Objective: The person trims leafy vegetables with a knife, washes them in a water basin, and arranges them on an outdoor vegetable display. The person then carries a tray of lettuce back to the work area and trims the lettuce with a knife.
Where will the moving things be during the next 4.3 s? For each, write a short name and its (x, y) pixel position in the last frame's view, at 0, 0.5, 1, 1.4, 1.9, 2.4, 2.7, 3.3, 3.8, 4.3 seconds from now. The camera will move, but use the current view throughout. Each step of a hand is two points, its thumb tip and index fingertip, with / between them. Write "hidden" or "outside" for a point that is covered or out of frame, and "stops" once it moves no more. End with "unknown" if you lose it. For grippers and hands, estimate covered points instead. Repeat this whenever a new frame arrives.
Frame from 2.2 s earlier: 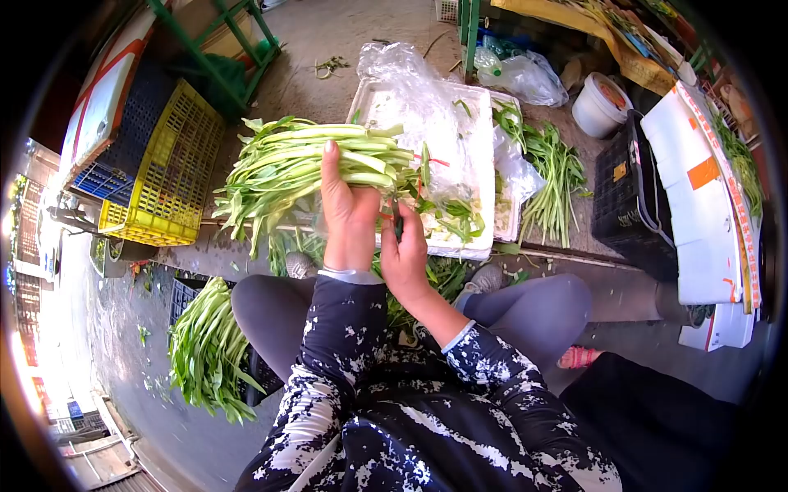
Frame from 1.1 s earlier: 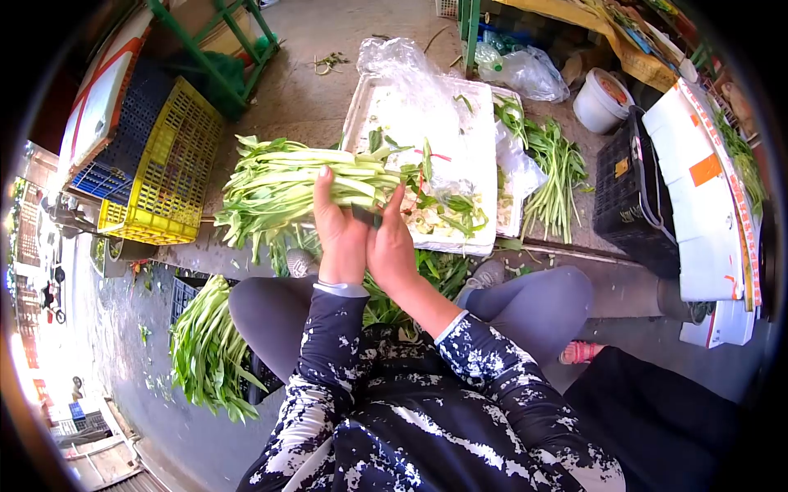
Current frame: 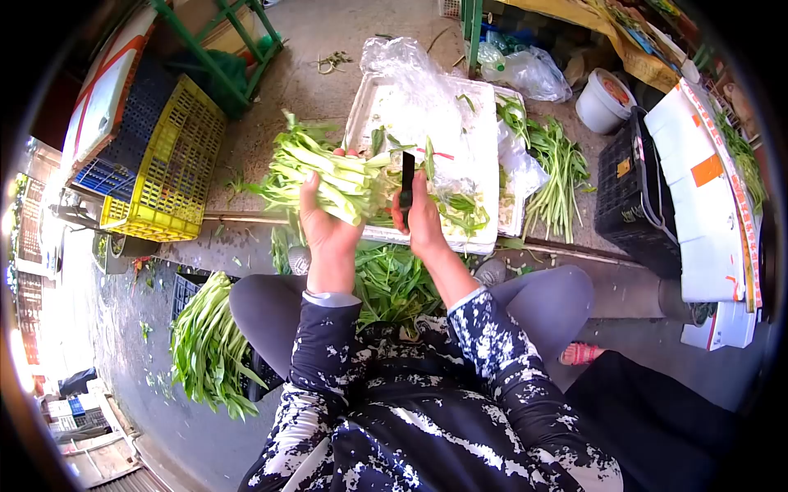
bunch of long-stemmed leafy greens: (320, 176) (313, 175) (316, 174) (314, 171) (281, 172) (288, 193) (279, 200) (265, 198) (259, 188) (260, 191)
small dark-bladed knife: (406, 184) (396, 216) (383, 180) (428, 239) (387, 219) (402, 208) (367, 217) (414, 200) hidden hidden
left hand: (313, 174)/(336, 150) (312, 172)/(336, 150) (324, 176)/(351, 157) (321, 175)/(349, 154) (313, 194)/(335, 164) (300, 190)/(322, 170) (303, 189)/(315, 171) (291, 188)/(296, 170) (326, 197)/(322, 181) (337, 213)/(326, 194)
right hand: (421, 174)/(399, 201) (409, 191)/(393, 232) (399, 159)/(376, 189) (426, 230)/(415, 245) (368, 217)/(366, 194) (388, 221)/(382, 197) (366, 226)/(369, 193) (420, 215)/(423, 203) (367, 214)/(372, 206) (419, 195)/(437, 186)

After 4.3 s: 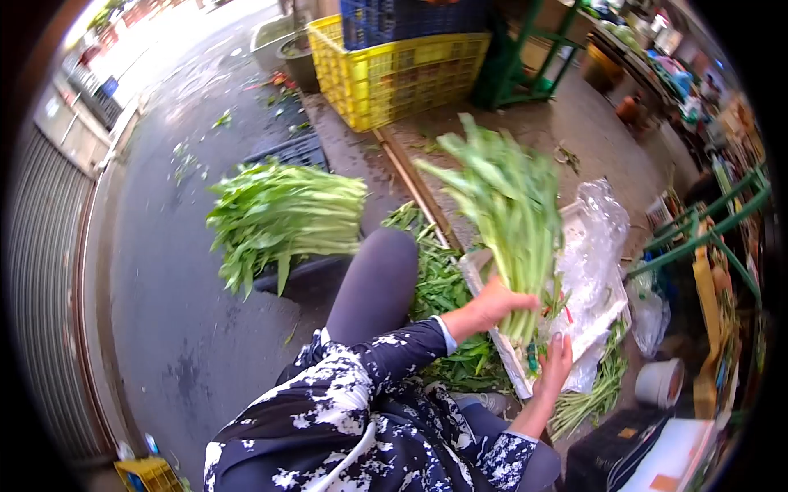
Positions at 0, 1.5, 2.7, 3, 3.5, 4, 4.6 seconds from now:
bunch of long-stemmed leafy greens: (507, 215) (565, 296) (308, 229) (311, 239) (318, 252) hidden hidden
large bundle of leafy greens: (286, 215) (286, 215) (286, 215) (302, 193) (303, 207) (286, 202) (281, 204)
left hand: (537, 303)/(536, 277) (537, 370)/(550, 334) (355, 233)/(364, 238) (356, 229)/(360, 238) (352, 240)/(354, 245) (339, 244)/(350, 241) (328, 246)/(343, 239)
right hand: (558, 336)/(564, 338) (540, 337)/(553, 332) (356, 234)/(344, 212) (356, 166)/(367, 169) (358, 196)/(371, 213) (356, 194)/(358, 210) (358, 194)/(362, 217)

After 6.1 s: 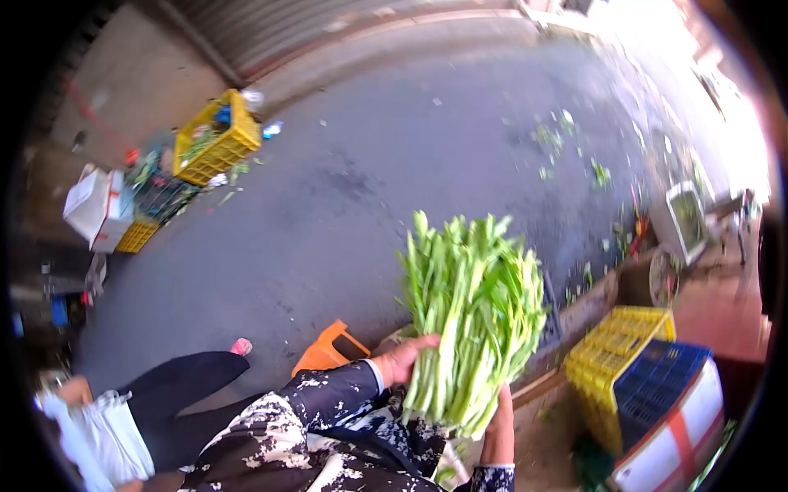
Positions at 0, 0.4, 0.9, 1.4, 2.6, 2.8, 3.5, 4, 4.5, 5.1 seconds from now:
large bundle of leafy greens: (470, 317) (450, 313) (478, 350) (625, 374) (736, 320) (738, 314) (737, 336) (724, 338) (712, 333) (701, 334)
left hand: (438, 338)/(456, 344) (425, 343)/(454, 346) (468, 380)/(486, 378) (609, 381)/(610, 375) (738, 307)/(731, 316) (741, 304)/(735, 312) (739, 325)/(733, 331) (725, 332)/(721, 335) (712, 335)/(707, 337) (703, 332)/(697, 330)
right hand: (496, 381)/(487, 366) (519, 390)/(498, 359) (528, 409)/(508, 385) (621, 423)/(620, 389) (731, 341)/(723, 337) (736, 336)/(729, 332) (734, 347)/(727, 347) unknown

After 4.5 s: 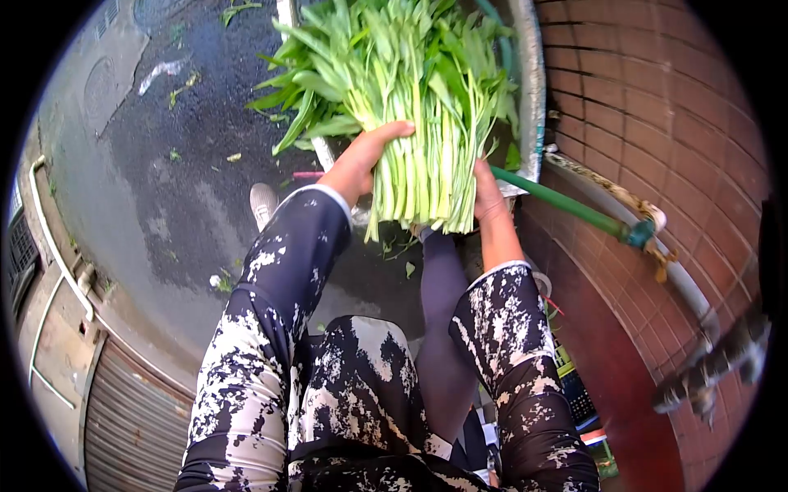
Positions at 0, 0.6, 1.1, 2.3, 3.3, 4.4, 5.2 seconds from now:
large bundle of leafy greens: (406, 105) (404, 114) (398, 119) (396, 132) (405, 170) hidden hidden
left hand: (414, 123)/(420, 131) (395, 119)/(388, 125) (388, 119)/(382, 125) (382, 120)/(392, 128) (396, 192)/(417, 196) unknown
right hand: (468, 152)/(454, 138) (427, 136)/(434, 130) (420, 137)/(466, 116) (443, 129)/(413, 135) (485, 239)/(454, 219) unknown

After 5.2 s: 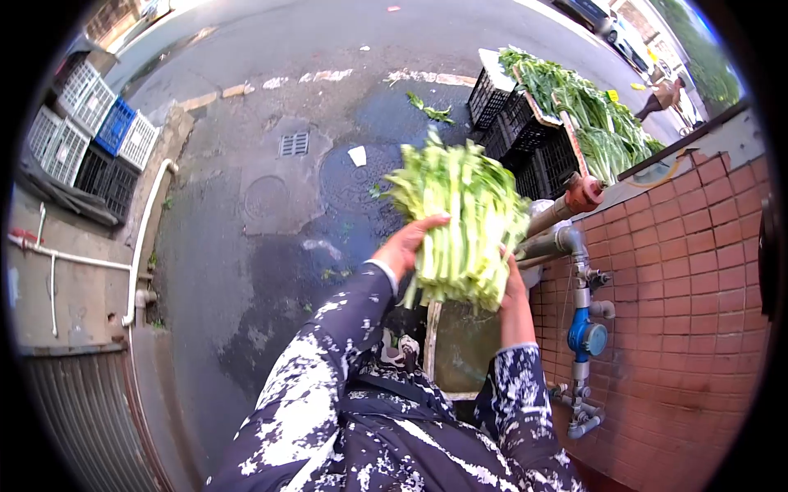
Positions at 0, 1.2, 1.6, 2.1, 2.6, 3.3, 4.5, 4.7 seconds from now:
large bundle of leafy greens: (458, 221) (433, 14) (443, 2) outside (459, 3) outside outside outside
left hand: (448, 217)/(462, 223) (416, 1)/(427, 7) outside outside outside outside outside outside
right hand: (500, 246)/(480, 243) (444, 6)/(435, 9) outside outside outside/(460, 1) outside outside outside

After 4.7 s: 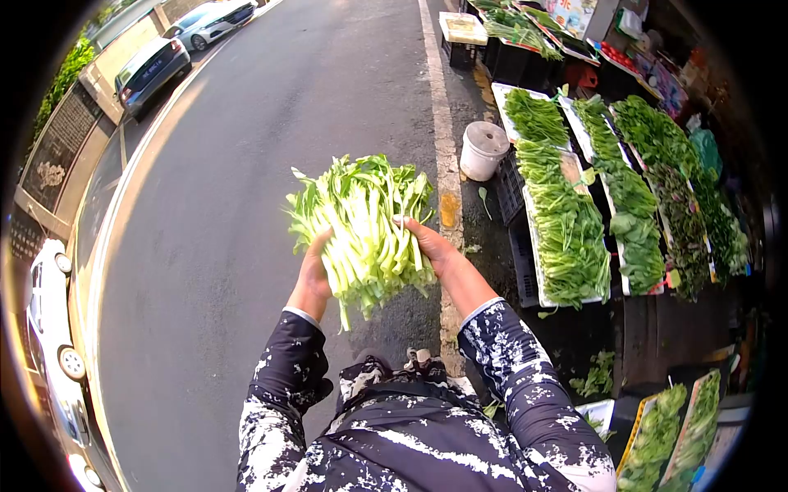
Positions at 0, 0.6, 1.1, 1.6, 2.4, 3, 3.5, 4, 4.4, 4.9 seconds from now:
large bundle of leafy greens: (363, 230) (386, 80) (412, 51) (438, 40) (514, 33) (565, 39) (598, 36) (633, 45) (661, 60) (680, 78)
left hand: (331, 228)/(354, 226) (367, 76)/(380, 83) (397, 49)/(404, 55) (426, 37)/(434, 42) (505, 27)/(510, 33) (560, 32)/(563, 39) (589, 30)/(593, 36) (624, 39)/(627, 46) (649, 50)/(652, 58) (676, 68)/(675, 77)
right hand: (400, 215)/(382, 225) (409, 76)/(399, 86) (426, 46)/(417, 53) (447, 39)/(442, 43) (518, 34)/(513, 34) (568, 40)/(567, 43) (600, 35)/(599, 38) (632, 41)/(635, 49) (655, 52)/(659, 62) (670, 64)/(671, 76)

